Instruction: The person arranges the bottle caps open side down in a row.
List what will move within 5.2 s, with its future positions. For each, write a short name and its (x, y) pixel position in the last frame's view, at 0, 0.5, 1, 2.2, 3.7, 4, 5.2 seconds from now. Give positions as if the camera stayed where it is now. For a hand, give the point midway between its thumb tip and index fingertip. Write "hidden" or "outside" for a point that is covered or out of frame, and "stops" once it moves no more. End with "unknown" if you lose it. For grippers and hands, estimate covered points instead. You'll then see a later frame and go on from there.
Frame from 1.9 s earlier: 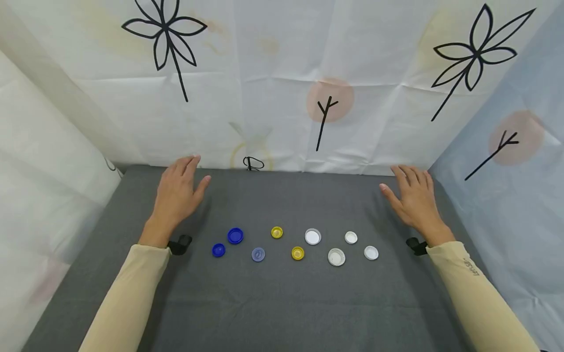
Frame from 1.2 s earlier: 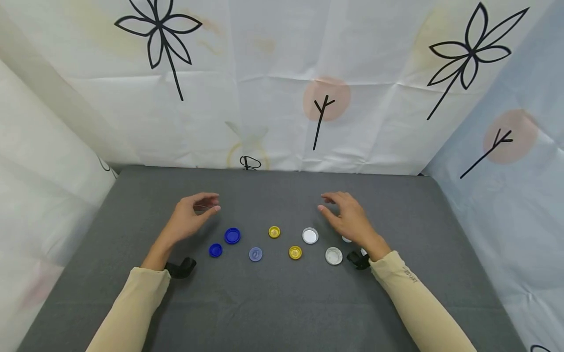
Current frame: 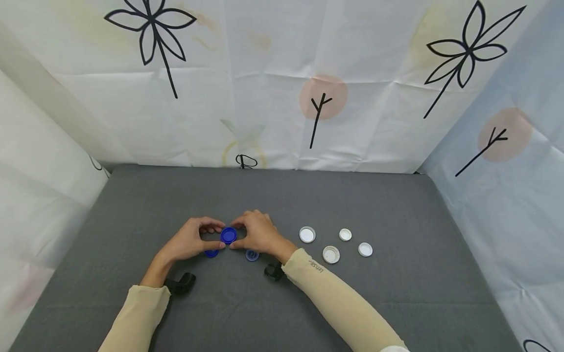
large dark blue bottle cap: (228, 236) (230, 231) (246, 215) (289, 213) (288, 210) (287, 210) (269, 200)
left hand: (223, 237) (225, 233) (241, 218) (283, 214) (283, 212) (283, 213) (264, 204)
right hand: (228, 238) (227, 234) (244, 218) (290, 216) (292, 212) (290, 213) (270, 203)

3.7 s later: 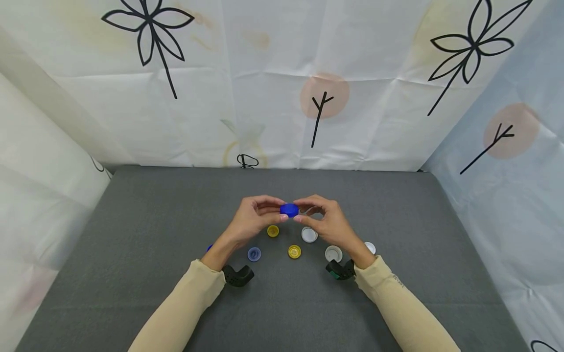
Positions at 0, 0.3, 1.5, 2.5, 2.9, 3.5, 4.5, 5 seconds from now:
large dark blue bottle cap: (289, 210) (289, 210) (270, 201) (236, 192) (234, 194) (233, 198) stops
left hand: (284, 212) (284, 213) (265, 204) (232, 194) (229, 195) (228, 199) (233, 207) (257, 220)
right hand: (293, 213) (292, 214) (271, 204) (235, 194) (233, 195) (232, 199) (243, 204) (269, 221)

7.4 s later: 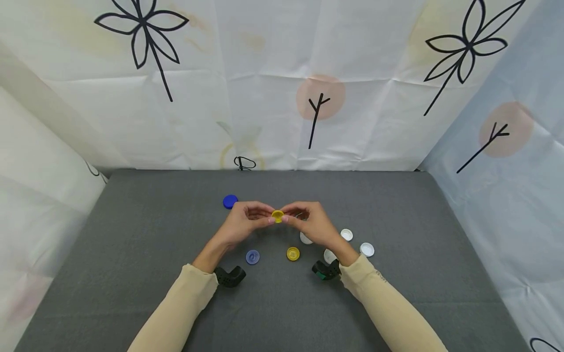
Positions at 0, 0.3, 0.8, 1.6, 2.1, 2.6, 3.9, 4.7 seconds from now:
small yellow bottle cap: (278, 216) (280, 212) (279, 212) (268, 205) (253, 197) (247, 198) stops
left hand: (273, 217) (273, 214) (274, 214) (266, 208) (251, 201) (245, 202) (245, 201) (285, 221)
right hand: (279, 216) (281, 213) (281, 213) (268, 208) (253, 200) (247, 201) (257, 201) (295, 224)

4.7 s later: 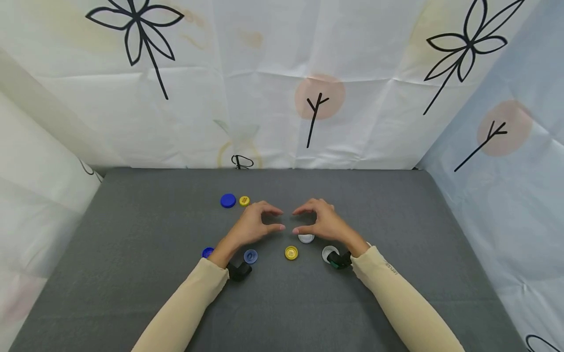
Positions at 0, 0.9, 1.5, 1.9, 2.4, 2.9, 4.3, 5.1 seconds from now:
large white bottle cap: (306, 237) (306, 235) (303, 228) (291, 217) (281, 207) (280, 206) (278, 199) (275, 202)
left hand: (283, 222) (302, 235) (300, 230) (287, 219) (276, 209) (274, 207) stops
right hand: (292, 224) (306, 240) (303, 232) (290, 221) (280, 211) (280, 210) (283, 201) (277, 204)

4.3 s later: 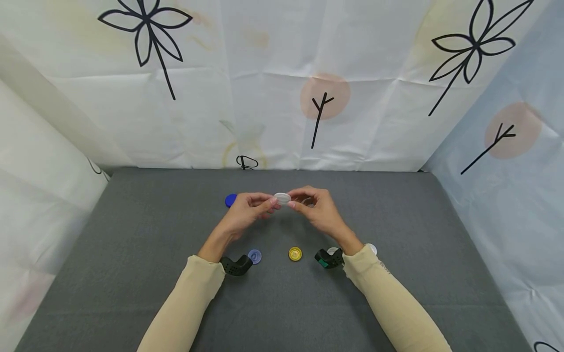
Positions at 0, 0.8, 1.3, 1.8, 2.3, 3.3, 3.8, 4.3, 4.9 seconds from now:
large white bottle cap: (282, 198) (279, 201) (270, 198) (264, 198) stops
left hand: (276, 201) (275, 204) (268, 203) (261, 201) (261, 203) (271, 201) (290, 232) (292, 253) (294, 257)
right hand: (287, 201) (281, 204) (271, 202) (265, 201) (265, 203) (297, 200) (300, 236) (296, 253) (295, 257)

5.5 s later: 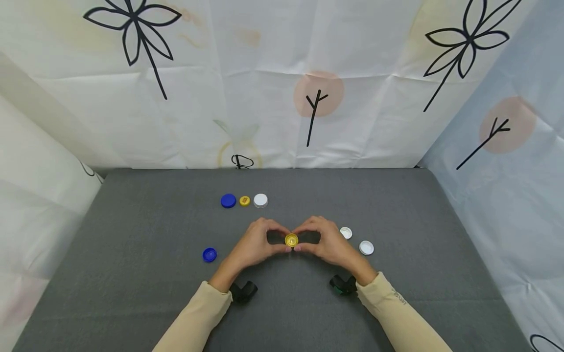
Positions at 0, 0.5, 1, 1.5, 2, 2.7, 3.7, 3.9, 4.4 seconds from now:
yellow bottle cap: (292, 240) (292, 228) (290, 224) (289, 220) (287, 221) (282, 205) (277, 199) stops
left hand: (290, 244) (289, 231) (285, 227) (284, 222) (284, 221) (280, 209) (275, 202) (276, 203) (267, 201)
right hand: (291, 244) (292, 232) (291, 226) (292, 222) (289, 223) (282, 208) (276, 202) stops

